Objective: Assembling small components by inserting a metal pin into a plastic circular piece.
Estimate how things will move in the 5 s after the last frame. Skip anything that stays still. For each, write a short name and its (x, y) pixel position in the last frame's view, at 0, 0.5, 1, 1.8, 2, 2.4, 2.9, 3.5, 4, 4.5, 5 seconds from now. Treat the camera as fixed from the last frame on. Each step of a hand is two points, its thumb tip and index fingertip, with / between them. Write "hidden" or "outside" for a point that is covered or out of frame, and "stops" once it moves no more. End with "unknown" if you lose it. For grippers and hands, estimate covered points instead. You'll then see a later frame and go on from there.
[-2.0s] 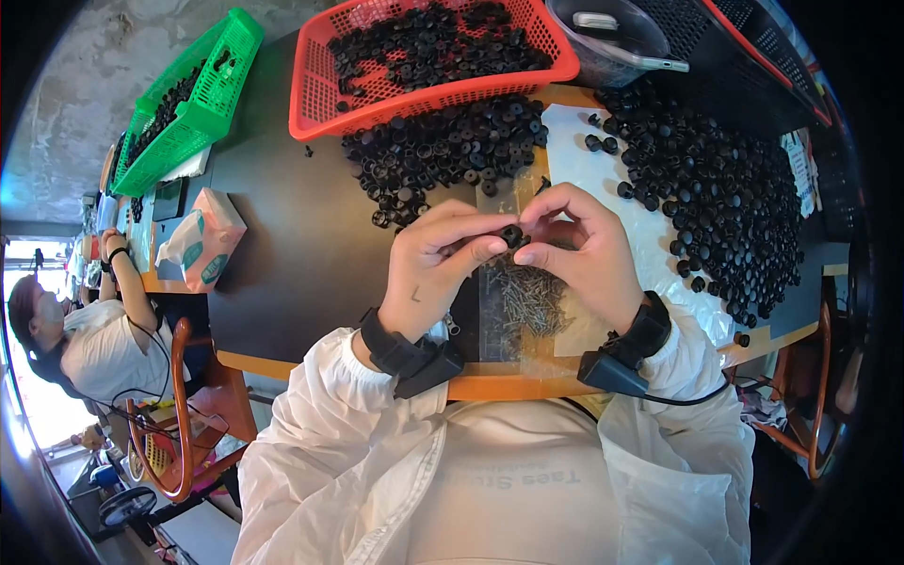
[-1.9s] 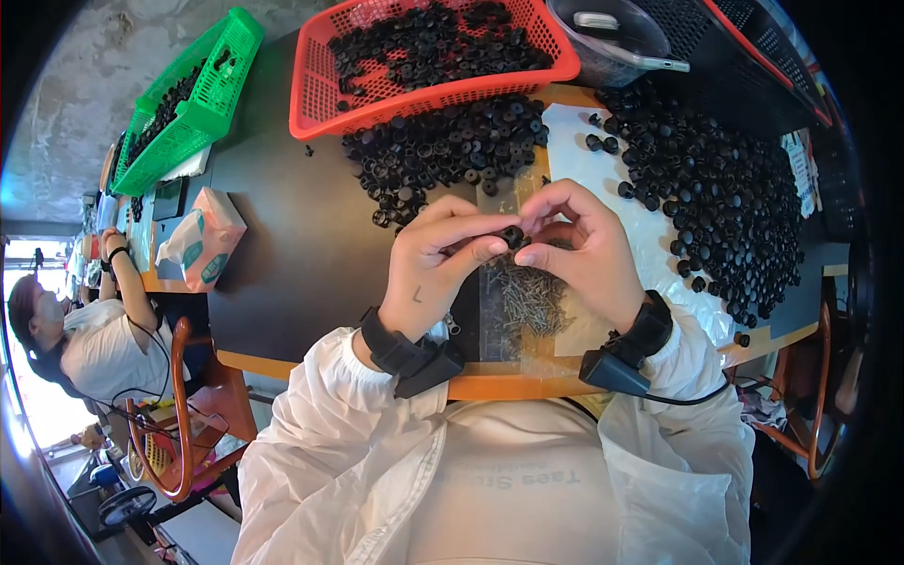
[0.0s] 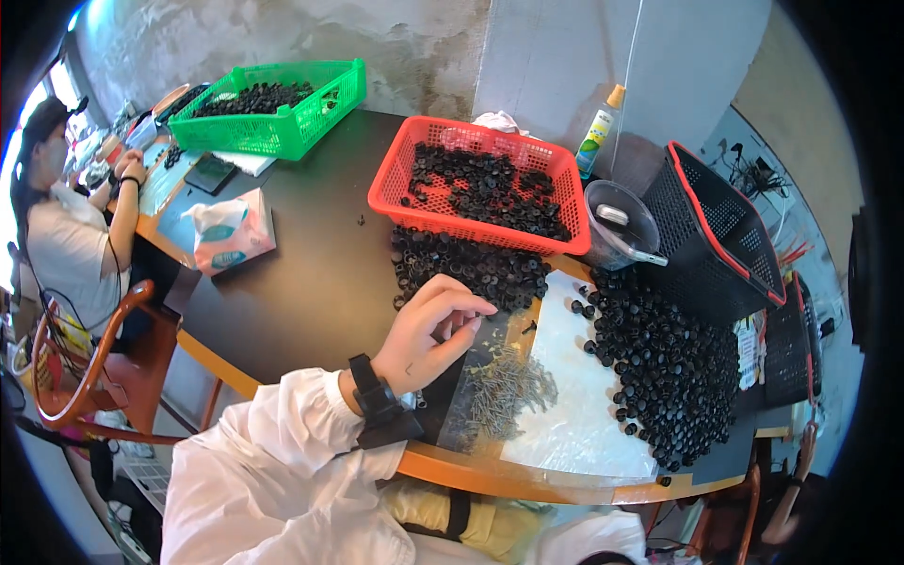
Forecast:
small black plastic disc: hidden hidden hidden (535, 299) (541, 339) (526, 357) (529, 360) (527, 363) (551, 342) (536, 352) (521, 362)
black round plastic cap: hidden hidden hidden hidden hidden hidden hidden hidden hidden (487, 329) (510, 359)
thin metal pin: hidden hidden hidden hidden hidden (503, 346) (525, 363) (522, 363) (561, 346) hidden hidden
left hand: (471, 327)/(488, 314) (446, 297)/(460, 294) (436, 282)/(447, 278) (474, 371)/(481, 361) (479, 377)/(481, 365) (493, 349)/(499, 338) (515, 366)/(515, 357) (511, 365)/(516, 354) (438, 321)/(427, 298) (479, 343)/(491, 325) (500, 374)/(517, 321)

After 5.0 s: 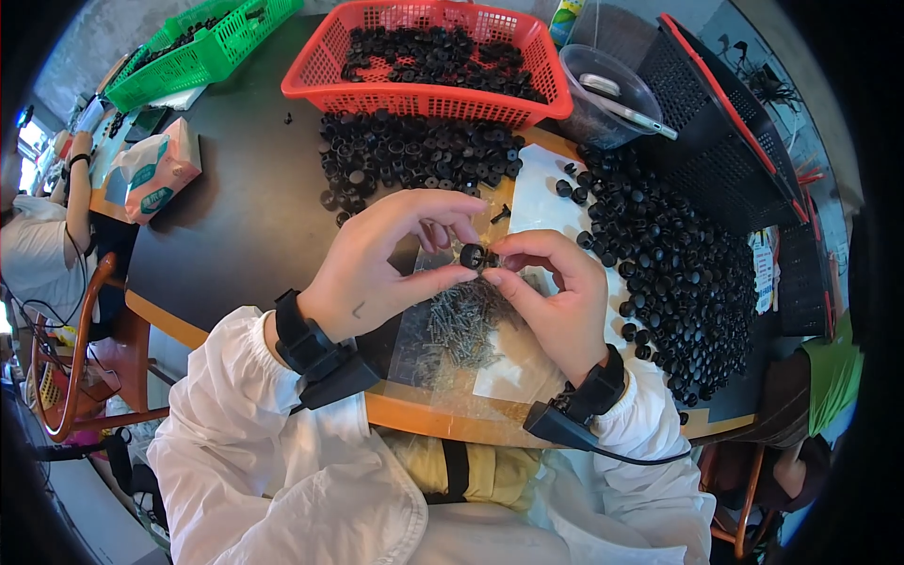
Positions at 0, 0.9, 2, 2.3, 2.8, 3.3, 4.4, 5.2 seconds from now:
small black plastic disc: (490, 260) (493, 258) (496, 264) (496, 275) (500, 295) (489, 323) hidden hidden
black round plastic cap: (472, 256) (473, 256) (482, 262) (485, 272) (488, 292) (478, 323) hidden hidden
left hand: (462, 278)/(474, 202) (459, 272)/(482, 202) (471, 277)/(478, 194) (473, 283)/(486, 210) (473, 295)/(504, 255) (475, 333)/(501, 304) (450, 337)/(481, 345) (427, 324)/(421, 215)
right hand: (487, 279)/(497, 249) (491, 279)/(501, 248) (493, 285)/(494, 246) (491, 290)/(487, 245) (494, 316)/(482, 277) (482, 347)/(464, 302) (463, 369)/(464, 354) (578, 228)/(591, 227)

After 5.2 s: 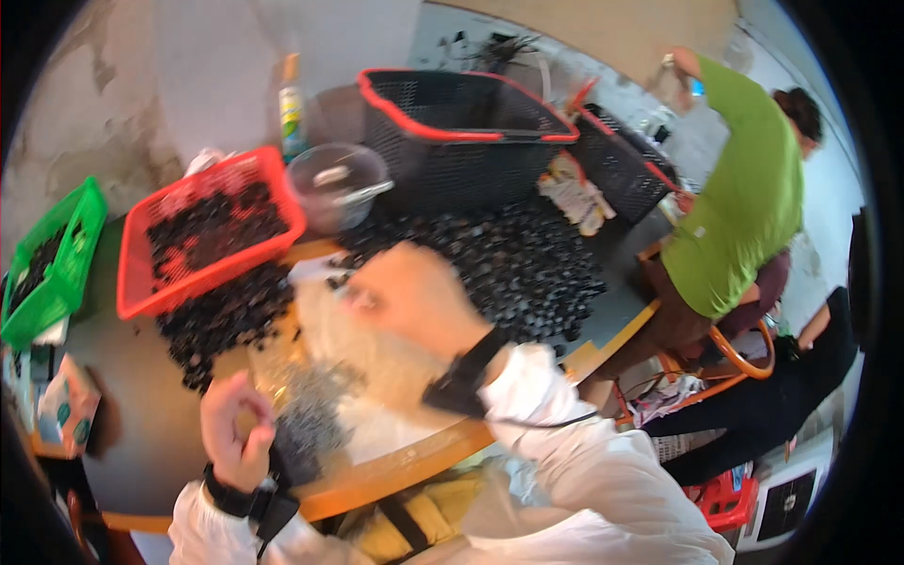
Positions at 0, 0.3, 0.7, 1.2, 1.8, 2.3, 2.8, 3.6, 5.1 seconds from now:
small black plastic disc: hidden hidden hidden hidden hidden (278, 317) (330, 308) hidden (274, 368)
left hand: (280, 435)/(240, 366) (258, 397)/(243, 366) (233, 371)/(225, 351) (232, 372)/(225, 351) (250, 364)/(249, 356) (285, 380)/(285, 364) (283, 372)/(283, 365) (265, 374)/(265, 362) (257, 373)/(254, 359)
right hand: (353, 307)/(368, 297) (433, 265)/(434, 241) unknown

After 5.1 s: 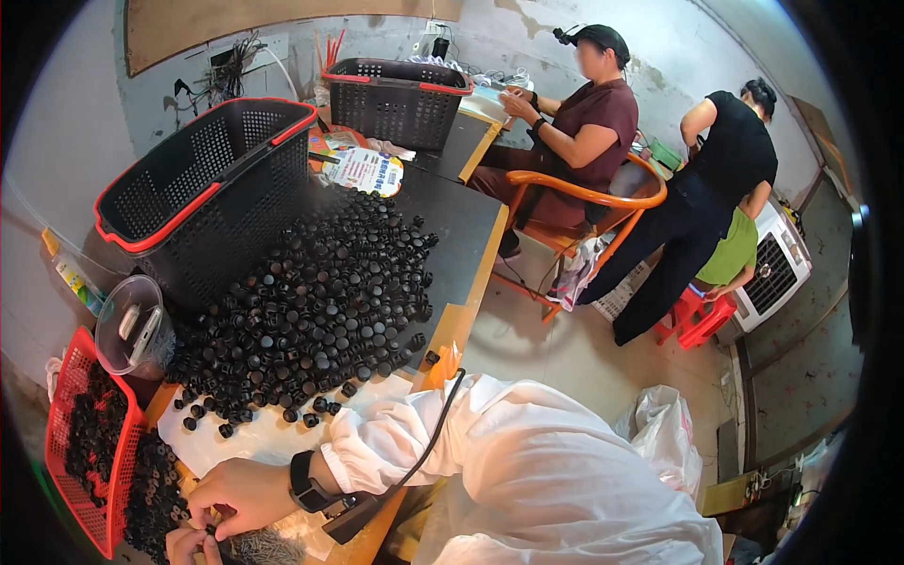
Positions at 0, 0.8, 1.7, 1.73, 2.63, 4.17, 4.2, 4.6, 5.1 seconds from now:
small black plastic disc: (210, 530) (224, 535) (227, 513) (230, 515) (231, 513) (221, 505) (221, 505) (225, 518) (231, 525)
left hand: (209, 537)/(198, 528) (224, 544)/(215, 537) (225, 537)/(211, 532) (227, 530)/(212, 524) (229, 533)/(192, 519) (185, 530)/(162, 518) (185, 530)/(163, 518) (231, 536)/(198, 523) (248, 543)/(210, 530)
right hand: (227, 540)/(215, 523) (239, 542)/(224, 525) (240, 529)/(221, 514) (245, 522)/(225, 507) (244, 523)/(224, 505) (235, 515)/(215, 499) (234, 515)/(215, 499) (238, 524)/(219, 510) (244, 529)/(223, 518)

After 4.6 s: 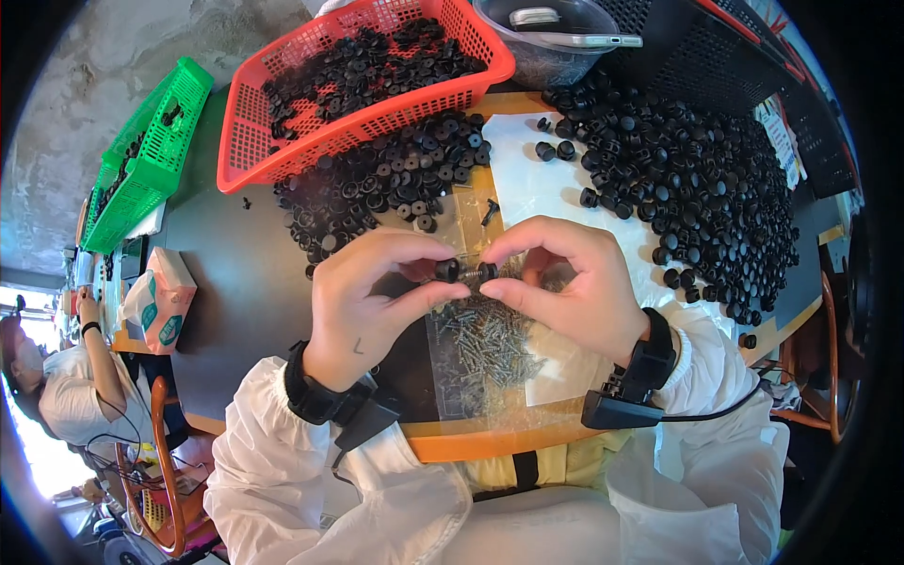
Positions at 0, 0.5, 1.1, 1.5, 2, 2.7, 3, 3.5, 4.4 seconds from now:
small black plastic disc: (487, 271) (479, 283) (480, 289) (480, 291) (485, 307) (492, 314) (497, 323) hidden hidden
black round plastic cap: (448, 270) (464, 284) (466, 291) (466, 292) (470, 303) (478, 312) (484, 324) hidden hidden
left hand: (455, 290)/(438, 246) (472, 316)/(446, 266) (471, 322)/(450, 274) (473, 321)/(453, 274) (475, 322)/(455, 284) (484, 349)/(467, 286) (485, 365)/(476, 300) (474, 349)/(492, 313) (454, 284)/(459, 245)
right hand: (493, 291)/(491, 258) (491, 300)/(482, 269) (489, 307)/(483, 274) (488, 306)/(485, 273) (494, 316)/(488, 288) (491, 335)/(464, 272) (497, 338)/(465, 304) (504, 330)/(476, 310) unknown

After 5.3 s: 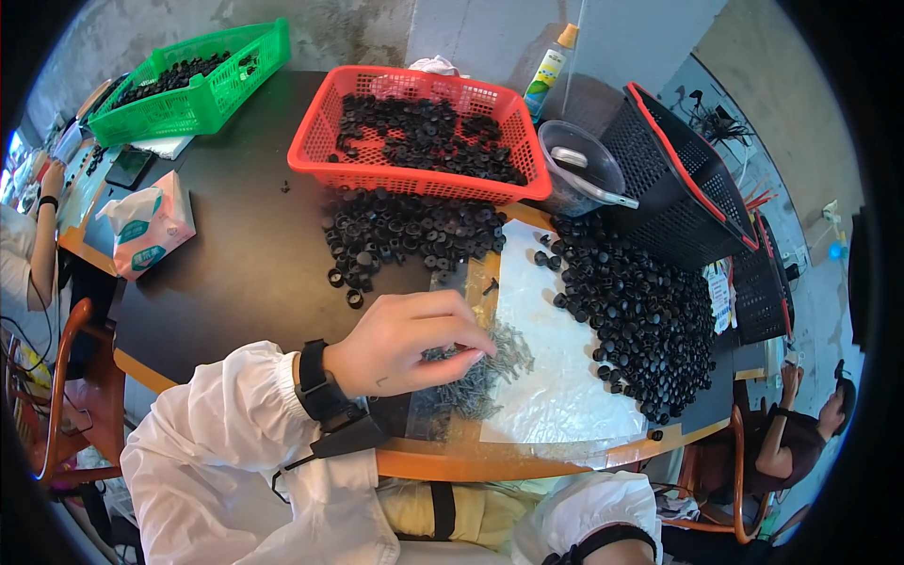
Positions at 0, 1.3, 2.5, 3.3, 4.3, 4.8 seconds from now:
small black plastic disc: hidden (503, 243) (497, 323) (497, 329) (488, 339) (506, 306)
thin metal pin: hidden hidden (466, 322) (474, 322) (482, 334) (518, 309)
left hand: (469, 353)/(488, 347) (449, 331)/(467, 317) (447, 327)/(456, 312) (454, 324)/(461, 311) (469, 343)/(471, 318) (390, 268)/(341, 249)

